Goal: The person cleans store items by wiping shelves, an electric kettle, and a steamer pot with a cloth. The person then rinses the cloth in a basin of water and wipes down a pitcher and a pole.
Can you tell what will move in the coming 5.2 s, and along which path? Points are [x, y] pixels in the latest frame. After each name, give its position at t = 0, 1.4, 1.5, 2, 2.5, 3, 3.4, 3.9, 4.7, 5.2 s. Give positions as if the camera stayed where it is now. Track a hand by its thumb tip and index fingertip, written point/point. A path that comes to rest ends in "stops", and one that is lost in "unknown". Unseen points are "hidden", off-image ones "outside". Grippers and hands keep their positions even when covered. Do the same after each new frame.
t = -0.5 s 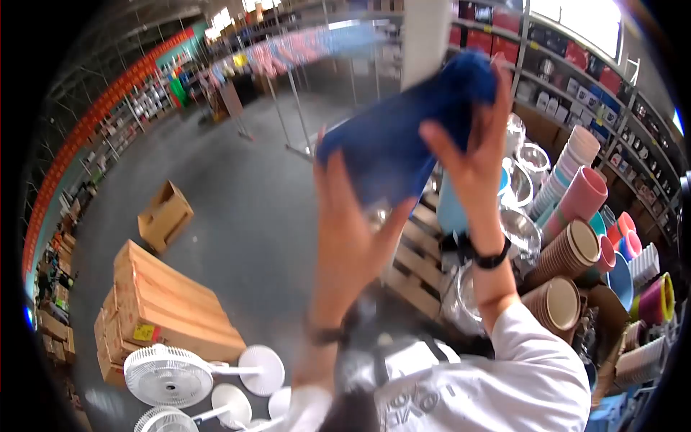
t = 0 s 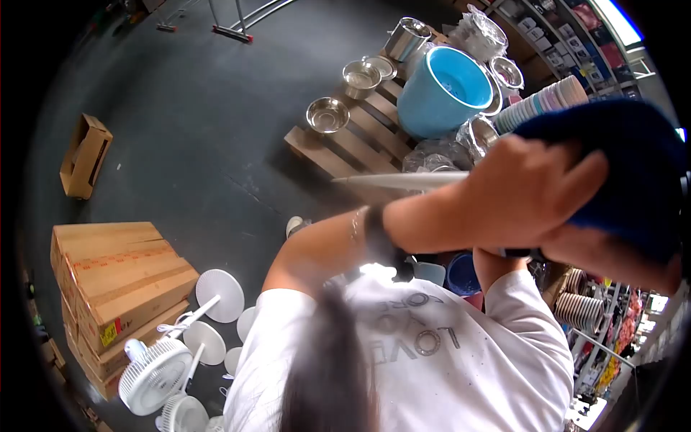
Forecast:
blue cleaning cloth: [615, 167] [603, 246] [625, 235] [497, 175] [418, 173] [413, 170] [480, 109] [511, 194] [538, 175] [408, 160]
left hand: [588, 230]/[587, 159] [558, 247]/[579, 167] [581, 226]/[601, 170] [462, 185]/[465, 159] [406, 179]/[407, 164] [386, 184]/[392, 151] [497, 239]/[534, 113] [517, 318]/[548, 185] [510, 203]/[524, 151] [395, 177]/[399, 161]

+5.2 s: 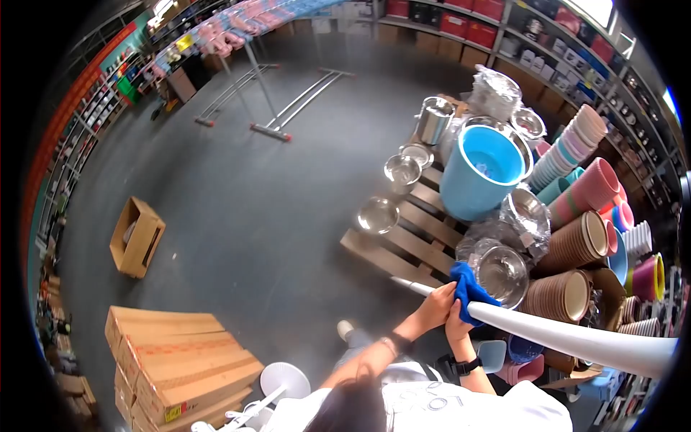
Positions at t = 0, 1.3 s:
blue cleaning cloth: [469, 291] [296, 185]
left hand: [459, 306]/[461, 291] [282, 185]/[283, 186]
right hand: [452, 300]/[464, 289] [316, 190]/[315, 194]

